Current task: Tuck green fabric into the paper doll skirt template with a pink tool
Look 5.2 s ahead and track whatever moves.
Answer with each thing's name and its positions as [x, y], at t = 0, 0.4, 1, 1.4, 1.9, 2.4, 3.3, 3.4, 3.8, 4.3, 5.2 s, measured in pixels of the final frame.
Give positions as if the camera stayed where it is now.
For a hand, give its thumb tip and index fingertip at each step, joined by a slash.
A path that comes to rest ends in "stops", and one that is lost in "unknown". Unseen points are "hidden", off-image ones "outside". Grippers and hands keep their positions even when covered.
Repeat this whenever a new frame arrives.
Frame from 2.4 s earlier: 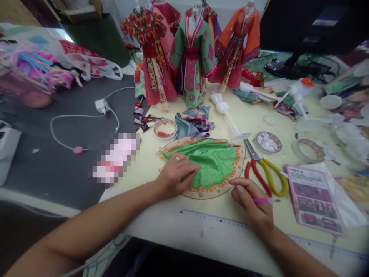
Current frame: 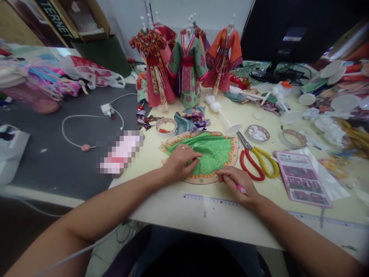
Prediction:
pink pen-shaped tool: [241, 189] [229, 201] [223, 200] [227, 203] [235, 186] [232, 190] [253, 173] [258, 170] [257, 156] [236, 155] [230, 162]
left hand: [198, 159]/[203, 157] [200, 164]/[205, 160] [198, 165]/[205, 161] [199, 165]/[206, 161] [189, 150]/[193, 143] [183, 146]/[188, 136] [184, 139]/[187, 134] [185, 139]/[188, 136] [190, 127]/[198, 133] [193, 136]/[216, 143] [209, 152]/[207, 152]
right hand: [226, 177]/[216, 175] [219, 188]/[205, 181] [215, 187]/[202, 180] [219, 189]/[205, 181] [229, 173]/[218, 167] [226, 175]/[217, 171] [239, 164]/[232, 157] [242, 160]/[235, 155] [237, 156]/[230, 156] [217, 155]/[211, 154] [217, 160]/[215, 156]

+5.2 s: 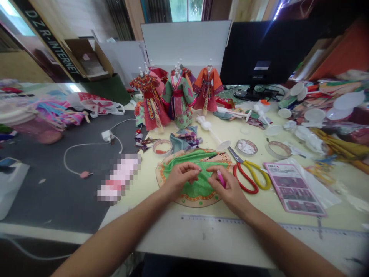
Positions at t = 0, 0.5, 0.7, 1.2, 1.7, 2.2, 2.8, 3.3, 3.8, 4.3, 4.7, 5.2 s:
pink pen-shaped tool: [221, 178] [216, 174] [215, 176] [212, 176] [210, 175] [210, 176] [210, 176] [210, 176] [210, 173] [212, 197] [211, 199] [210, 200]
left hand: [201, 171]/[200, 171] [198, 168]/[198, 169] [199, 168]/[197, 170] [199, 169]/[197, 172] [198, 168]/[195, 171] [199, 167]/[196, 171] [200, 169]/[198, 172] [201, 171]/[199, 173] [195, 173]/[197, 174] [187, 184]/[188, 188] [193, 195]/[192, 200] [195, 196]/[192, 201]
right hand: [209, 178]/[208, 173] [211, 175]/[212, 179] [210, 176]/[213, 181] [209, 179]/[206, 178] [213, 179]/[211, 177] [213, 180]/[211, 177] [213, 180]/[211, 177] [213, 180]/[211, 177] [213, 176]/[211, 176] [220, 197]/[213, 197] [219, 200]/[212, 199] [219, 201]/[212, 200]

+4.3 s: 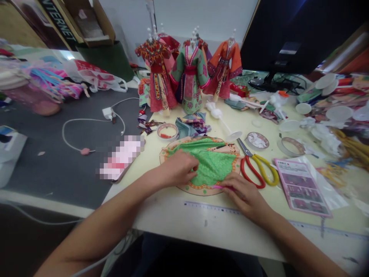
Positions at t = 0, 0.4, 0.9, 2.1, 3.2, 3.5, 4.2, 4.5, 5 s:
pink pen-shaped tool: [218, 187] [217, 189] [215, 190] [215, 192] [217, 191] [223, 188] [225, 186] [226, 181] [231, 179]
left hand: [193, 172]/[193, 176] [199, 183]/[196, 188] [200, 184]/[195, 188] [203, 184]/[196, 187] [207, 187]/[198, 186] [206, 186]/[196, 186] [208, 189]/[198, 186] [206, 183]/[196, 181] [176, 164]/[171, 166]
right hand: [227, 188]/[220, 187] [225, 191]/[218, 189] [225, 192]/[217, 190] [225, 194]/[218, 194] [227, 194]/[221, 195] [231, 191]/[224, 190] [233, 189]/[227, 188] [233, 185]/[227, 181] [235, 179]/[227, 175]

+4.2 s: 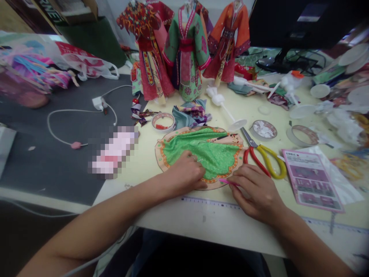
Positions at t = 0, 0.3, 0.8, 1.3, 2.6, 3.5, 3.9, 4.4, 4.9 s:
pink pen-shaped tool: [225, 182] [226, 176] [233, 173] [223, 193] [238, 184] [247, 183] [239, 187] [249, 179] [241, 188]
left hand: [207, 184]/[196, 180] [204, 178]/[193, 175] [172, 157]/[167, 160] [167, 149]/[168, 153] [224, 200]/[218, 196] [225, 198]/[225, 193] [226, 202]/[225, 197] [225, 203]/[224, 201] [224, 185]/[229, 183]
right hand: [234, 185]/[227, 183] [234, 180]/[228, 176] [236, 173]/[228, 168] [229, 189]/[219, 184] [224, 184]/[223, 182] [231, 185]/[229, 179] [229, 186]/[226, 185] [233, 176]/[232, 180] [228, 186]/[226, 187]

